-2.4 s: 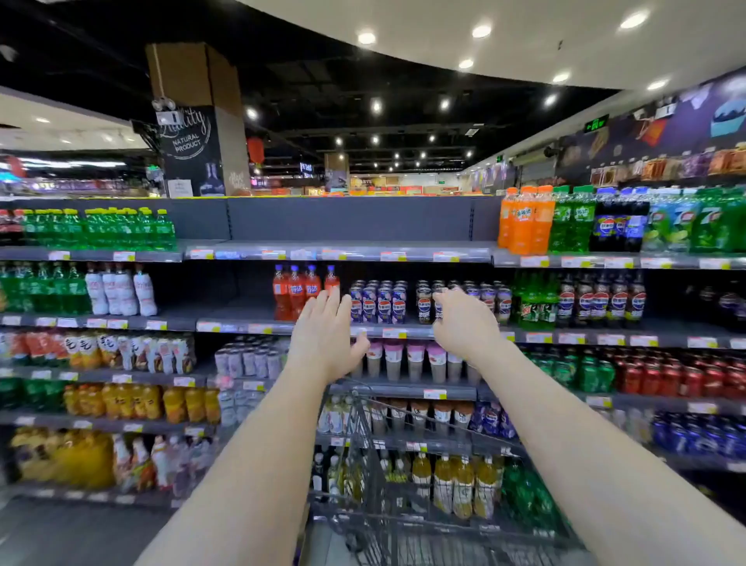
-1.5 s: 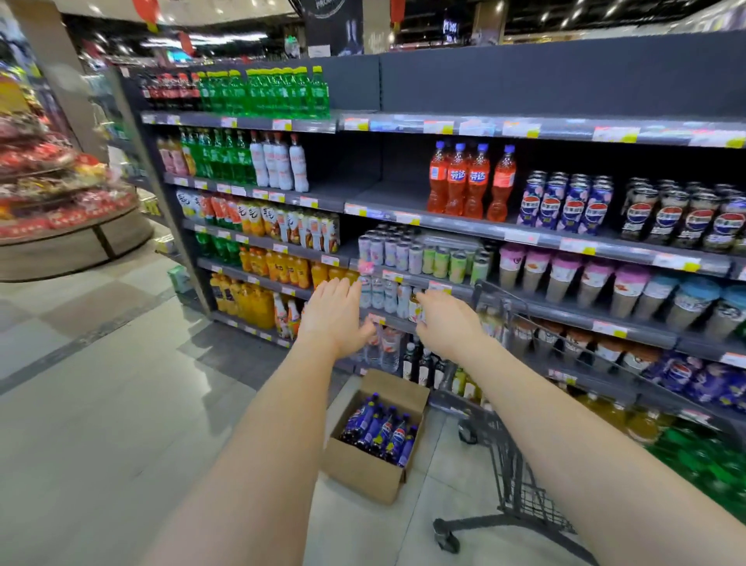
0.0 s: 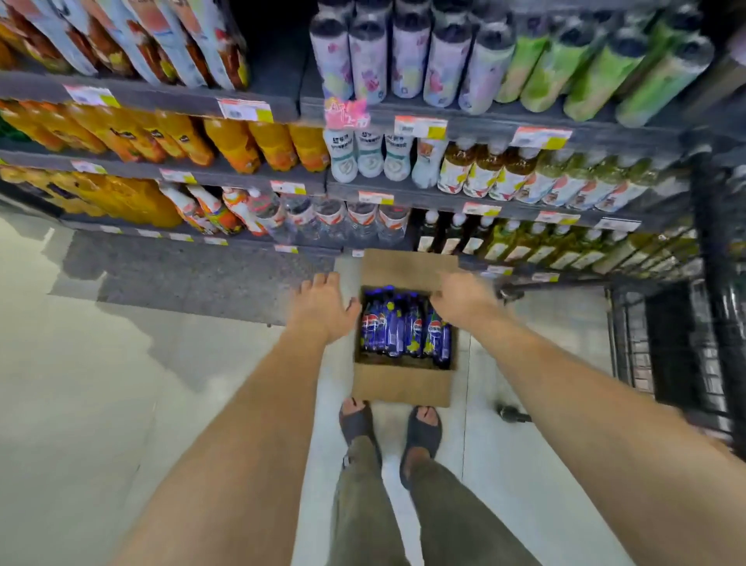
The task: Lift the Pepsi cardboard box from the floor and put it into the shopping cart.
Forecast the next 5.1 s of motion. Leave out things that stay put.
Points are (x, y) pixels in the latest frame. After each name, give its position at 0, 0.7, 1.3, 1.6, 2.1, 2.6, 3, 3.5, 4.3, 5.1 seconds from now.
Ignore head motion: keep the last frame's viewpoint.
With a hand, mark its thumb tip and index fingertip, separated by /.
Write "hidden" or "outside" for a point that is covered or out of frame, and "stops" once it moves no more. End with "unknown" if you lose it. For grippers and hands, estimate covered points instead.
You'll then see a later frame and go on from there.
open cardboard box of Pepsi: (406, 329) (406, 329) (405, 327) (405, 327) (404, 331) (410, 339) (411, 350) (405, 496) outside outside
blue-label Pepsi bottle: (432, 329) (432, 329) (431, 326) (432, 326) (431, 332) (449, 337) (467, 354) (487, 536) outside outside
blue-label Pepsi bottle: (386, 324) (386, 324) (387, 322) (387, 323) (384, 328) (382, 332) (370, 350) (355, 489) outside outside
blue-label Pepsi bottle: (414, 328) (414, 328) (414, 324) (414, 325) (412, 330) (422, 334) (428, 349) (432, 512) outside outside
blue-label Pepsi bottle: hidden (395, 315) (399, 325) (398, 326) (396, 331) (399, 335) (394, 354) (386, 511) outside outside
left hand: (353, 297)/(331, 278) (360, 305)/(348, 291) (362, 321)/(353, 304) (359, 321)/(355, 305) (355, 325)/(353, 308) (341, 324)/(337, 305) (311, 344)/(303, 314) (280, 457)/(283, 410) outside outside
right hand: (437, 294)/(441, 285) (438, 316)/(447, 313) (451, 327)/(462, 313) (452, 328)/(461, 316) (454, 334)/(463, 319) (479, 338)/(492, 319) (510, 355)/(524, 326) (547, 541)/(574, 493) outside outside

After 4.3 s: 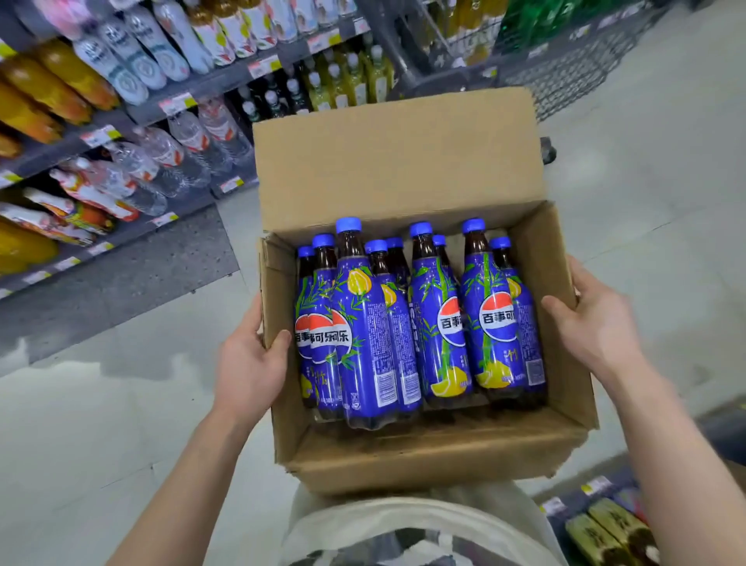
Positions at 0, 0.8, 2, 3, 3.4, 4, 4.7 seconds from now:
open cardboard box of Pepsi: (420, 321) (702, 246) outside outside outside (513, 46) (517, 24)
blue-label Pepsi bottle: (490, 309) outside outside outside outside (542, 21) (539, 22)
blue-label Pepsi bottle: (362, 324) (645, 237) outside outside outside (493, 51) (492, 49)
blue-label Pepsi bottle: (437, 316) (702, 247) outside outside outside (512, 68) (508, 81)
blue-label Pepsi bottle: (395, 329) (661, 253) outside outside outside (500, 66) (497, 82)
left hand: (285, 332)/(273, 284) (519, 231)/(517, 179) outside outside outside (453, 72)/(440, 65) (458, 37)/(439, 48)
right hand: (546, 300)/(555, 251) outside outside outside outside (563, 16)/(558, 1) outside

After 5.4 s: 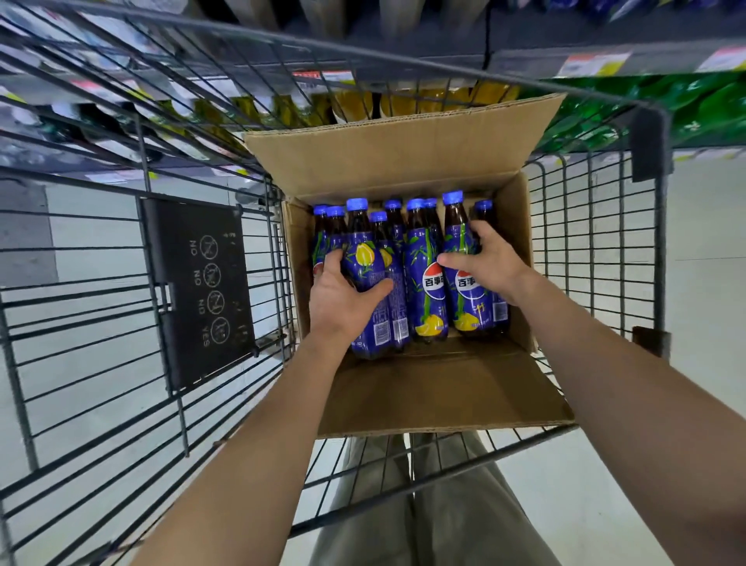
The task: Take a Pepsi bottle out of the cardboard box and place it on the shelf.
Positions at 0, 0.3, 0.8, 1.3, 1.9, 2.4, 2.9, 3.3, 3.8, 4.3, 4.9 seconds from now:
blue-label Pepsi bottle: (464, 266) (471, 276) outside hidden hidden hidden hidden hidden hidden hidden hidden
blue-label Pepsi bottle: (366, 278) (373, 279) (458, 217) hidden hidden hidden hidden hidden hidden hidden hidden
left hand: (393, 281)/(344, 250) (401, 294)/(356, 246) (516, 291)/(413, 111) unknown
right hand: (439, 265)/(453, 237) (438, 276)/(462, 231) (704, 296)/outside unknown

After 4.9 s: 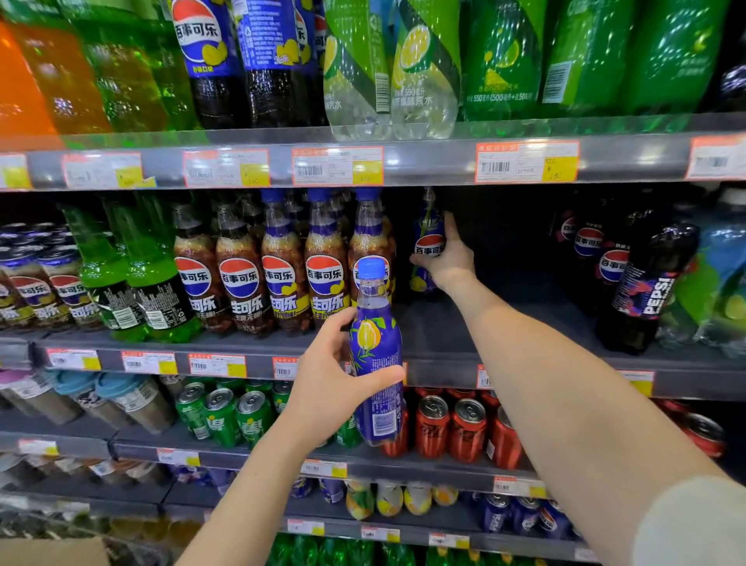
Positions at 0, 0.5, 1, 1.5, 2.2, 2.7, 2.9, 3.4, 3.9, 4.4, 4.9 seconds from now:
blue-label Pepsi bottle: (377, 352) (381, 347) (383, 331) (407, 294) (429, 258) (425, 255) (426, 254) (426, 252) (426, 252) (426, 251) (418, 254)
left hand: (399, 376)/(367, 315) (405, 370)/(372, 306) (410, 356)/(375, 290) (430, 322)/(400, 255) (380, 323)/(378, 280) (382, 329)/(381, 291) (382, 328)/(381, 290) (380, 329)/(383, 291) (377, 330)/(380, 291) (372, 335)/(373, 294) (348, 371)/(354, 327)
right hand: (411, 259)/(446, 215) (412, 255)/(445, 212) (433, 245)/(460, 218) (392, 357)/(415, 268) (412, 296)/(449, 238) (410, 289)/(445, 230) (414, 289)/(448, 234) (415, 283)/(448, 235) (416, 280)/(447, 230) (415, 280)/(452, 232) (429, 343)/(431, 316)

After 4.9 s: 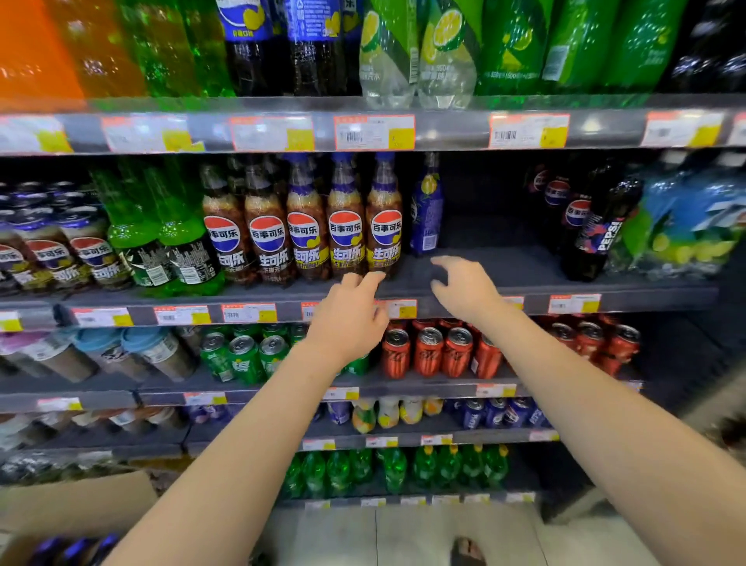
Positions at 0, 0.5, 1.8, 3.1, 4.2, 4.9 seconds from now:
left hand: (379, 307)/(378, 272) (303, 387)/(295, 341) outside outside outside outside
right hand: (437, 282)/(435, 261) (360, 385)/(359, 357) outside outside outside outside

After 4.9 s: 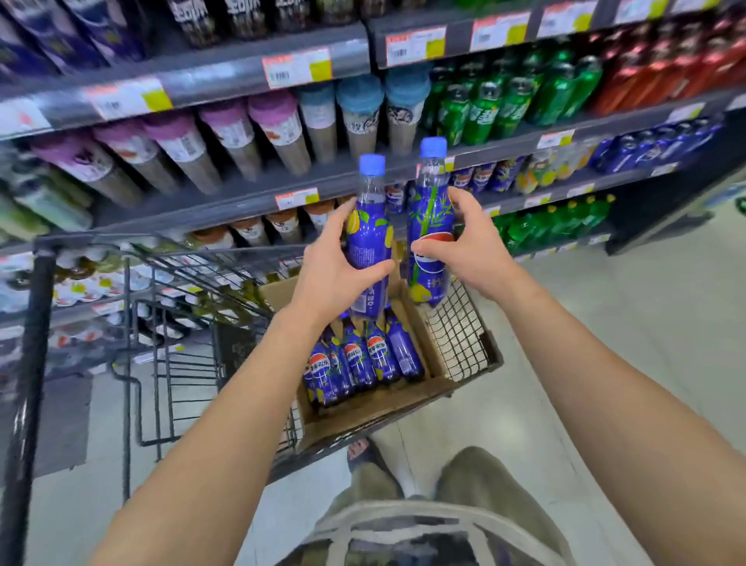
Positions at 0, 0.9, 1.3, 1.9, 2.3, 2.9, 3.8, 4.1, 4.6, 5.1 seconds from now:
blue-label Pepsi bottle: (430, 224) outside outside outside outside outside outside stops
blue-label Pepsi bottle: (368, 238) outside outside outside outside outside outside outside outside outside
left hand: (394, 269)/(359, 204) outside outside outside outside outside outside outside outside outside
right hand: (413, 250)/(434, 197) outside outside outside outside outside outside outside outside outside

